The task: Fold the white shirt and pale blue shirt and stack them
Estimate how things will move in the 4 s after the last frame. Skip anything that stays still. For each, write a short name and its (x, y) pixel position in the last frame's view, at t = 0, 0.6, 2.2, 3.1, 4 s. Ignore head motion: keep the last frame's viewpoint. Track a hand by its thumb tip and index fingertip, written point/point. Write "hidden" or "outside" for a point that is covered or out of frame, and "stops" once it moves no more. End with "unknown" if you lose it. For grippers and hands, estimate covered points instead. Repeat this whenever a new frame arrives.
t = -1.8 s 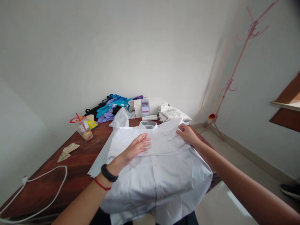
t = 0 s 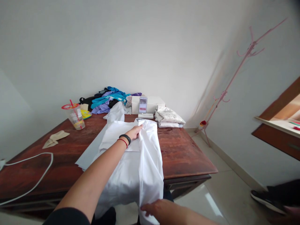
white shirt: (134, 162) (133, 160) (130, 153) (130, 158) (148, 158)
left hand: (146, 125)/(145, 128) (144, 128)/(136, 118) (122, 108)/(113, 105) (109, 145)/(109, 141) (136, 184)/(139, 179)
right hand: outside/(138, 218) (162, 168)/(162, 159) (165, 193)/(167, 198) (169, 174)/(171, 169) (182, 140)/(179, 138)

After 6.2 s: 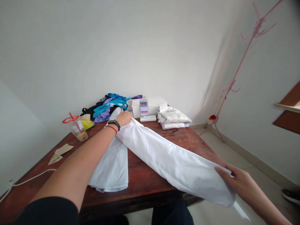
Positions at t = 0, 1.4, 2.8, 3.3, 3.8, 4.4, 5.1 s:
white shirt: (169, 159) (171, 161) (142, 145) (143, 145) (147, 152) (150, 163) (150, 164)
left hand: (129, 118)/(130, 119) (138, 140)/(135, 130) (154, 152)/(154, 147) (148, 151)/(155, 148) (148, 159)/(158, 155) (144, 212)/(144, 178) (146, 197)/(154, 166)

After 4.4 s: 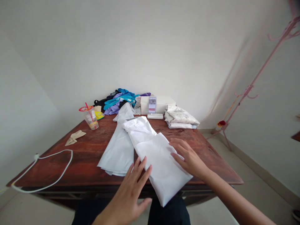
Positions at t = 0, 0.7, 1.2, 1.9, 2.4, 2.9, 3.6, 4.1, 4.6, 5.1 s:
white shirt: (156, 156) (154, 158) (156, 159) (149, 154) (146, 142) (148, 151) (149, 155) (149, 154) (150, 152) (152, 151)
left hand: (147, 197)/(150, 167) (149, 186)/(158, 160) (150, 178)/(161, 165) (132, 148)/(139, 147) (144, 157)/(138, 142) (139, 158)/(133, 146) (155, 145)/(156, 135) (150, 137)/(148, 128) (152, 129)/(149, 131) (152, 130)/(150, 132)
right hand: (172, 155)/(167, 146) (160, 161)/(154, 147) (176, 159)/(168, 146) (164, 154)/(167, 162) (159, 138)/(158, 141) (157, 143)/(158, 137) (160, 144)/(160, 138) (151, 150)/(151, 139) (146, 159)/(144, 145) (143, 159)/(139, 148)

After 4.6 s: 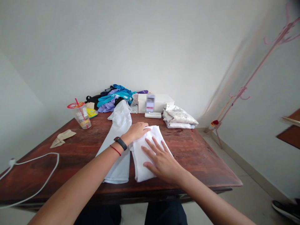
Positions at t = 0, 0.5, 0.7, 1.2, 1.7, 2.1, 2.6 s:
left hand: (151, 129)/(147, 130) (150, 130)/(148, 132) (149, 128)/(150, 123) (157, 172)/(163, 150) (151, 150)/(149, 137) (145, 132)/(142, 127) (143, 132)/(142, 128)
right hand: (145, 163)/(143, 147) (142, 163)/(137, 150) (150, 145)/(145, 141) (151, 141)/(150, 131) (157, 132)/(158, 126) (157, 136)/(156, 137) (154, 141)/(152, 138)

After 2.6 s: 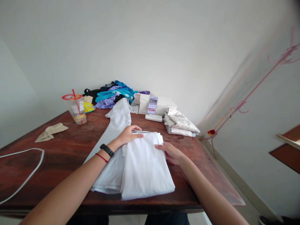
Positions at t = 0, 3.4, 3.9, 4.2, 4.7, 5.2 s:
white shirt: (146, 164) (179, 122) (180, 122) stops
left hand: (144, 136)/(142, 131) (144, 136)/(146, 137) (144, 136)/(146, 138) (144, 136)/(146, 139) (144, 137)/(145, 139) (144, 138)/(144, 141)
right hand: (155, 147)/(152, 143) (177, 107)/(181, 109) unknown

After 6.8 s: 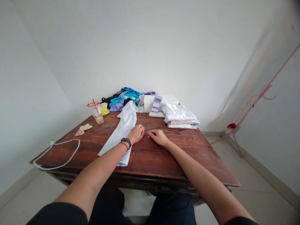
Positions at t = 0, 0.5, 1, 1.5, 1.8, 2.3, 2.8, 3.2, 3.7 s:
pale blue shirt: (122, 131) (122, 131) (122, 136) (129, 140) (136, 157) (135, 155) (135, 154) (137, 151) (141, 149)
left hand: (143, 131)/(144, 132) (137, 133)/(137, 128) (112, 144)/(106, 140) (121, 148)/(121, 150) (136, 178)/(135, 181) (114, 169)/(117, 170) (122, 146)/(121, 139) (126, 133)/(123, 126) (154, 139)/(158, 130)
right hand: (149, 133)/(147, 136) (149, 133)/(147, 135) (149, 134)/(147, 137) (148, 133)/(147, 135) (149, 132)/(147, 133) (146, 137)/(143, 137) (143, 144)/(139, 142) (145, 142)/(142, 143) (154, 128)/(148, 124)

